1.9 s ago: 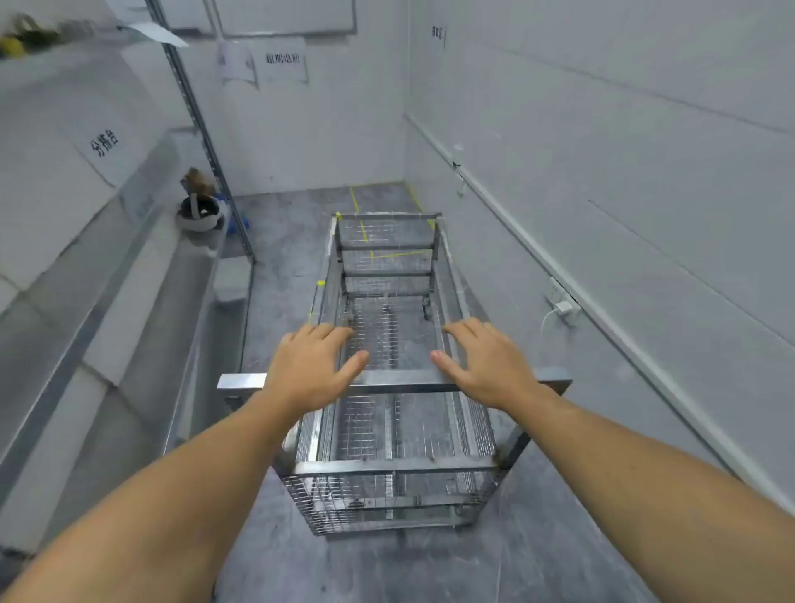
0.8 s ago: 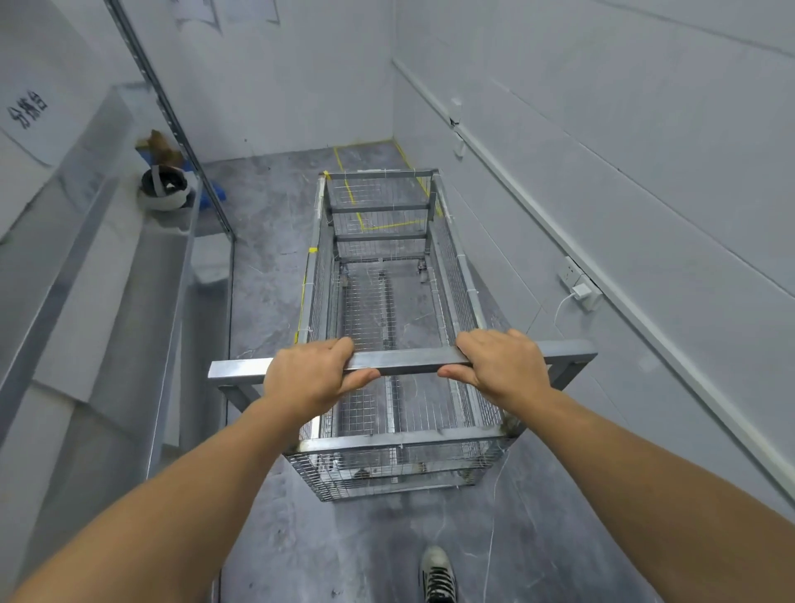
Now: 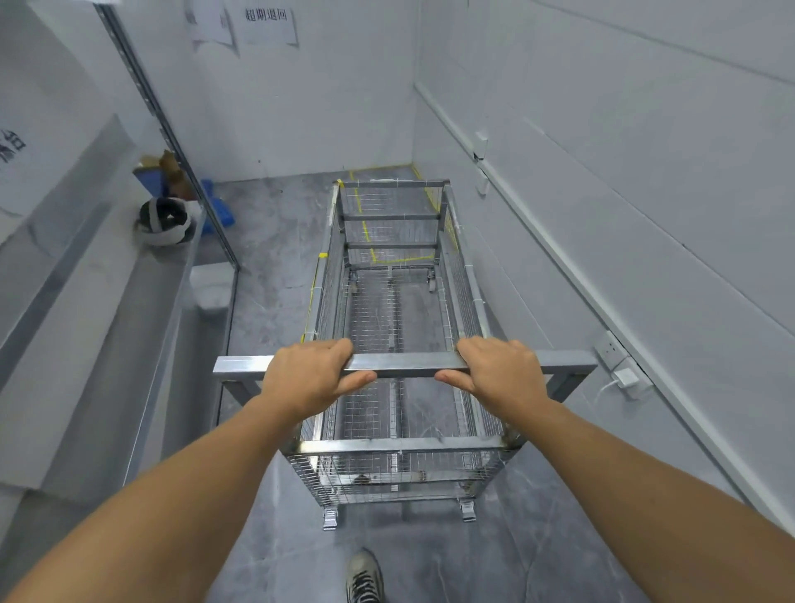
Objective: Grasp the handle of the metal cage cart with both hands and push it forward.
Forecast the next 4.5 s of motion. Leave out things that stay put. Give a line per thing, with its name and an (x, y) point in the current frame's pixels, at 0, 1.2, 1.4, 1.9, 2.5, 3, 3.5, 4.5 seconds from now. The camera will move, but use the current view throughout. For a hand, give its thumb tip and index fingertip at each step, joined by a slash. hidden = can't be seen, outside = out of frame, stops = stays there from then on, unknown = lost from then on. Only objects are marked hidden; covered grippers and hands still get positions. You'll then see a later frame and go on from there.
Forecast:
metal cage cart: (395, 342) (380, 177) (379, 164) (374, 129) (390, 100) (391, 85) (390, 73) (403, 68)
left hand: (374, 373)/(336, 364) (358, 190)/(335, 191) (359, 176)/(338, 178) (366, 138)/(348, 141) (380, 107)/(364, 111) (387, 91)/(372, 94) (386, 79)/(372, 84) (390, 72)/(375, 76)
right hand: (437, 371)/(471, 366) (395, 193)/(417, 195) (395, 181)/(414, 183) (395, 142)/(413, 142) (405, 109)/(420, 112) (410, 95)/(423, 97) (407, 80)/(419, 83) (410, 74)/(421, 76)

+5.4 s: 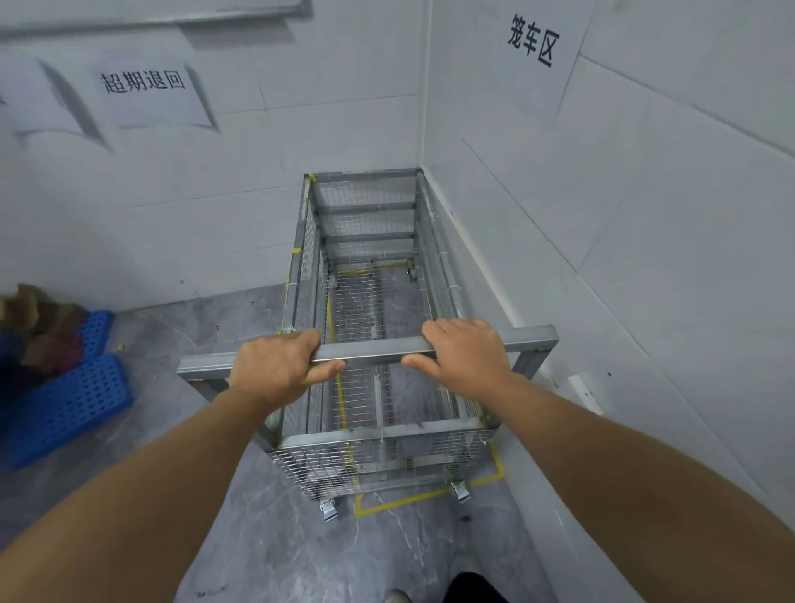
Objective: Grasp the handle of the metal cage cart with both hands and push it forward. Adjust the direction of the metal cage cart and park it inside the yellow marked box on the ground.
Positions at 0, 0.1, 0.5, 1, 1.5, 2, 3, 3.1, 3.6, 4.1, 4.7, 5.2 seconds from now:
metal cage cart: (375, 332) (373, 334) (371, 334) (372, 332) (378, 331) (377, 336) (346, 342) (348, 338) (354, 337) (354, 335) (358, 338) (336, 345)
left hand: (343, 361)/(306, 355) (343, 362)/(305, 354) (344, 362)/(307, 355) (345, 360)/(304, 359) (348, 359)/(307, 357) (338, 363)/(304, 357) (330, 361)/(308, 354) (331, 361)/(308, 352) (334, 360)/(306, 355) (334, 359)/(307, 356) (333, 359)/(308, 356) (311, 364)/(330, 334)
right hand: (404, 355)/(434, 345) (405, 357)/(435, 346) (415, 355)/(449, 345) (416, 352)/(453, 346) (418, 350)/(454, 346) (412, 353)/(436, 342) (401, 357)/(418, 341) (402, 357)/(418, 341) (401, 355)/(418, 340) (402, 356)/(419, 340) (402, 356)/(416, 341) (399, 356)/(411, 338)

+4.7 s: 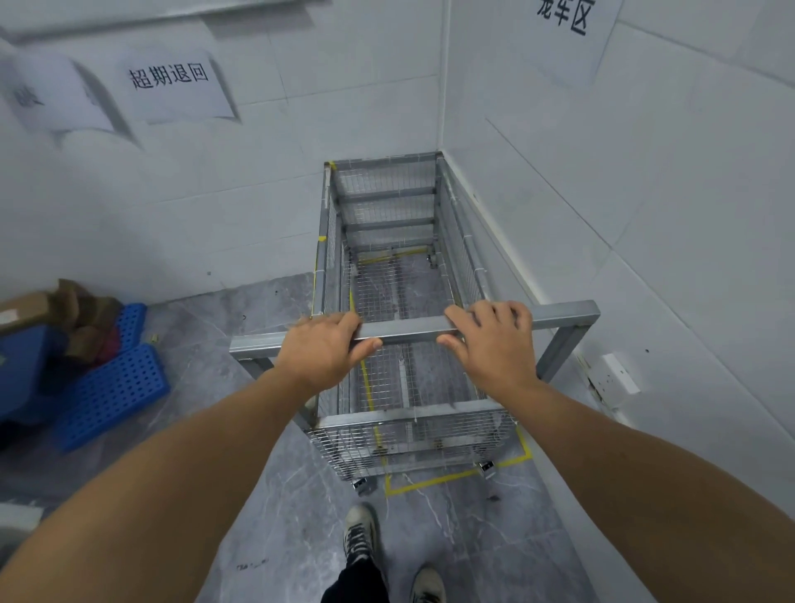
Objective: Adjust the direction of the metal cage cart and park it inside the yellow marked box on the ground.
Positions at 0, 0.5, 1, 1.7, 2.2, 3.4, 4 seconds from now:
metal cage cart: (400, 317) (379, 324) (314, 325) (315, 305) (373, 289) (388, 304) (472, 313)
left hand: (378, 338)/(352, 335) (356, 343)/(373, 313) (279, 349)/(305, 320) (292, 341)/(313, 329) (397, 324)/(410, 305) (418, 323)/(423, 300) (462, 312)/(447, 296)
right hand: (443, 334)/(456, 319) (442, 333)/(451, 316) (394, 327)/(434, 309) (388, 314)/(448, 309) (477, 282)/(531, 274) (492, 291)/(522, 285) (529, 303)/(525, 279)

